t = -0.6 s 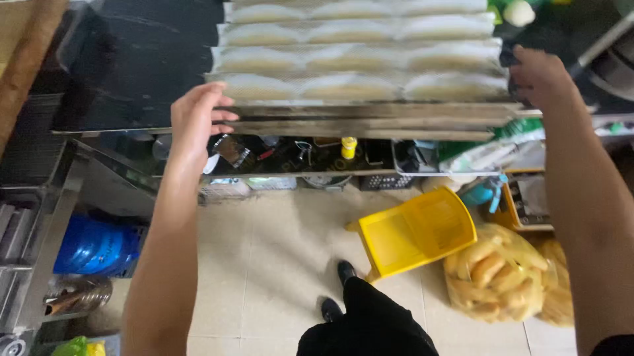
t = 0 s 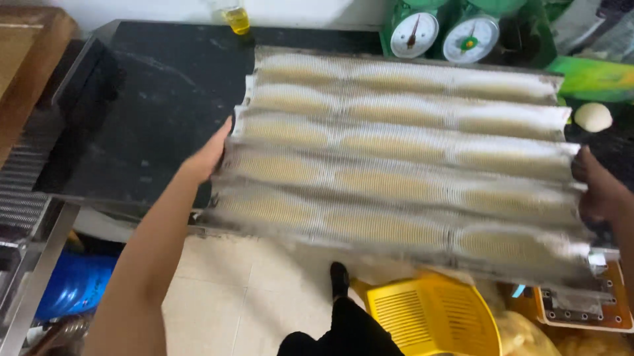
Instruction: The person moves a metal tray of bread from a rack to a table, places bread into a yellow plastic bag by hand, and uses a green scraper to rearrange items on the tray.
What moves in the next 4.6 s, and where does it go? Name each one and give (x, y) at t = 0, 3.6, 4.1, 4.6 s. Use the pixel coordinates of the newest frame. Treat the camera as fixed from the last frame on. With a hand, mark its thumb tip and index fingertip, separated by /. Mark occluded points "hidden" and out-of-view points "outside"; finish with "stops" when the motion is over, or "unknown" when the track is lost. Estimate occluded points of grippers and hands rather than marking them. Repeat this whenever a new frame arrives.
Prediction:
stack of empty perforated metal trays: (401, 158) outside outside outside

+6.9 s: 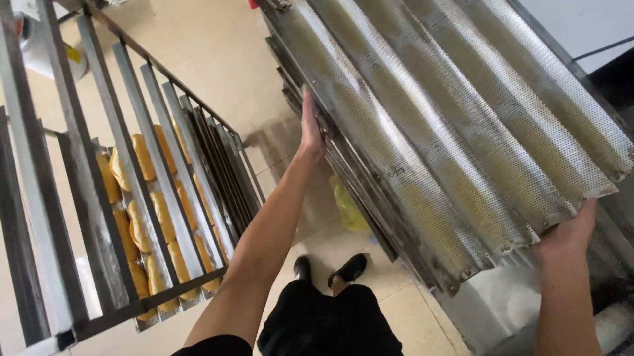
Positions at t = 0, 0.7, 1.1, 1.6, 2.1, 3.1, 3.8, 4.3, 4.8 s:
stack of empty perforated metal trays: (451, 124) (435, 175) stops
perforated metal bread tray: hidden hidden hidden hidden hidden (234, 320) outside outside outside
bread roll: hidden hidden hidden hidden hidden (136, 294) outside outside outside
bread roll: hidden hidden hidden hidden hidden (173, 267) outside outside outside
bread roll: hidden hidden hidden hidden hidden (191, 260) outside outside outside
bread roll: hidden hidden hidden hidden hidden (222, 235) outside outside outside
bread roll: hidden hidden hidden hidden hidden (243, 225) outside outside outside
bread roll: hidden hidden hidden hidden hidden (282, 289) outside outside outside
bread roll: hidden hidden hidden hidden hidden (194, 334) outside outside outside
left hand: (305, 95)/(319, 90) (318, 215)/(327, 205) (246, 287)/(261, 280) (189, 301)/(203, 298) (153, 325)/(166, 316) (137, 288)/(161, 287) outside outside outside
right hand: (594, 199)/(570, 194) (454, 224)/(484, 216) (291, 280)/(288, 263) (262, 282)/(263, 277) (238, 249)/(245, 246) outside outside outside outside

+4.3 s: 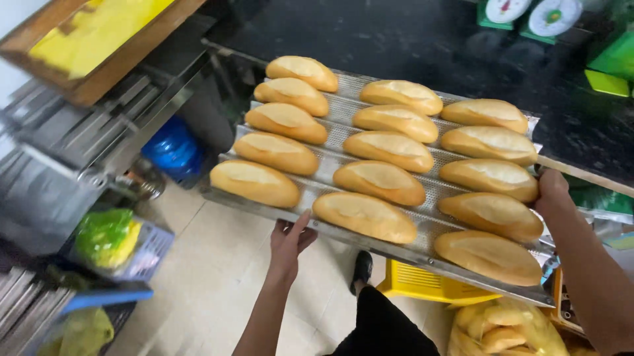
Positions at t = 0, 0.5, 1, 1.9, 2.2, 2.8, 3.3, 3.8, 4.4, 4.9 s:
perforated metal bread tray: (384, 168) (428, 129) (428, 93) stops
yellow plastic bag: (94, 30) (94, 30) (94, 30) (156, 20) outside outside outside (230, 8) (241, 78) (187, 113)
bread roll: (255, 183) (347, 87) stops
bread roll: (275, 153) (369, 69) stops
bread roll: (286, 123) (373, 51) stops
bread roll: (291, 96) (376, 32) stops
bread roll: (302, 72) (381, 22) stops
bread roll: (401, 96) (470, 54) stops
bread roll: (365, 217) (425, 101) stops
bread roll: (379, 182) (431, 90) stops
left hand: (305, 216)/(300, 214) (355, 154)/(353, 160) (354, 125)/(353, 139) (175, 45)/(164, 45) (195, 9)/(190, 2) (221, 11)/(216, 4) (243, 16)/(253, 18) (182, 23)/(209, 22) (217, 95)/(214, 94) (117, 189)/(113, 196)
right hand: (544, 174)/(535, 175) (590, 138)/(590, 148) (422, 34)/(418, 35) (294, 27)/(304, 32) (224, 6)/(233, 11) outside (281, 23)/(299, 15) (270, 33)/(271, 31) (221, 93)/(220, 88) (273, 59)/(280, 59)

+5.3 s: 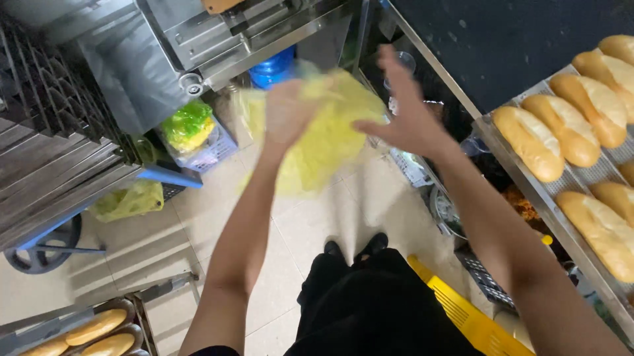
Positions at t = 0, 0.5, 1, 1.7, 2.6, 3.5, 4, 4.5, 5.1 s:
yellow plastic bag: (317, 129) (364, 92) (378, 135) (413, 161) (479, 127) (453, 108) (465, 106) (491, 104) (491, 95)
bread roll: (528, 142) (528, 142) (528, 142) (573, 138) (539, 156) (491, 140) (503, 140) hidden hidden
bread roll: (562, 130) (562, 130) (562, 130) (603, 114) hidden (473, 141) (479, 140) hidden hidden
bread roll: (589, 107) (589, 107) (589, 107) (589, 107) (589, 107) (624, 85) (631, 75) (505, 113) hidden
bread roll: (608, 76) (608, 76) (608, 76) (608, 76) (608, 76) outside outside (531, 99) hidden
bread roll: (620, 47) (620, 47) (620, 47) (620, 47) (620, 47) (620, 47) (620, 47) (620, 47) (623, 62)
left hand: (327, 99)/(320, 87) (312, 166)/(288, 146) (302, 87)/(327, 83) (403, 86)/(407, 85) (494, 12)/(523, 40) outside/(432, 20) outside/(453, 15) outside/(495, 11) outside/(484, 11)
right hand: (357, 123)/(381, 54) (451, 34)/(448, 20) (506, 131)/(534, 117) (581, 152)/(598, 146) (456, 145)/(439, 131) outside outside/(633, 86) (566, 126)/(542, 118) (615, 69)/outside

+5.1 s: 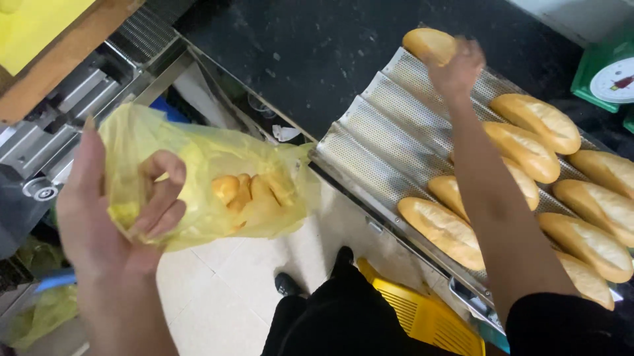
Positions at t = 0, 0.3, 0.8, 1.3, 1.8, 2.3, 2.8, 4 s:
yellow plastic bag: (213, 183) (228, 182) (254, 192) (283, 190) (303, 198) (334, 213) (326, 219) (330, 207)
bread roll: (430, 45) (454, 53) (542, 108) (532, 99) (404, 169) hidden hidden hidden
bread roll: (536, 122) (536, 122) (536, 122) (566, 130) (373, 170) hidden hidden hidden
bread roll: (442, 232) (442, 232) (442, 232) (442, 232) (442, 232) (442, 232) (467, 168) hidden
bread roll: (448, 194) (448, 194) (448, 194) (448, 194) (448, 194) (448, 194) (504, 160) hidden
left hand: (80, 132)/(141, 125) (92, 134)/(158, 133) (151, 168)/(202, 194) (188, 140)/(241, 147) (238, 131)/(280, 150) (263, 129)/(305, 162) (253, 128)/(291, 161) (238, 125)/(285, 149)
right hand: (424, 55)/(460, 35) (447, 72)/(488, 48) (580, 116)/(561, 116) (574, 103)/(559, 111) (469, 179)/(454, 167) (441, 197)/(458, 177) (468, 206)/(507, 179) (441, 158)/(462, 139)

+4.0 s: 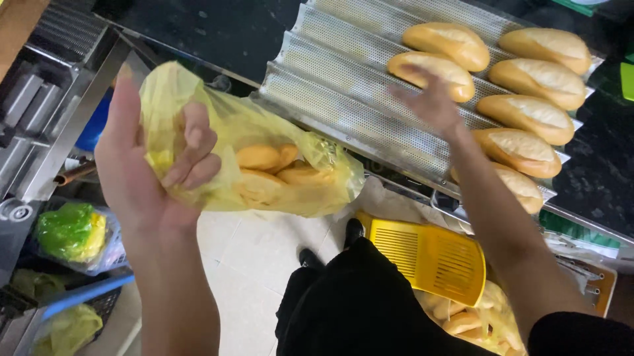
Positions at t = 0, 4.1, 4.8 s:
yellow plastic bag: (253, 153) hidden outside
right hand: (387, 91)/(405, 67) (600, 262)/(610, 250) (571, 221)/(580, 206)

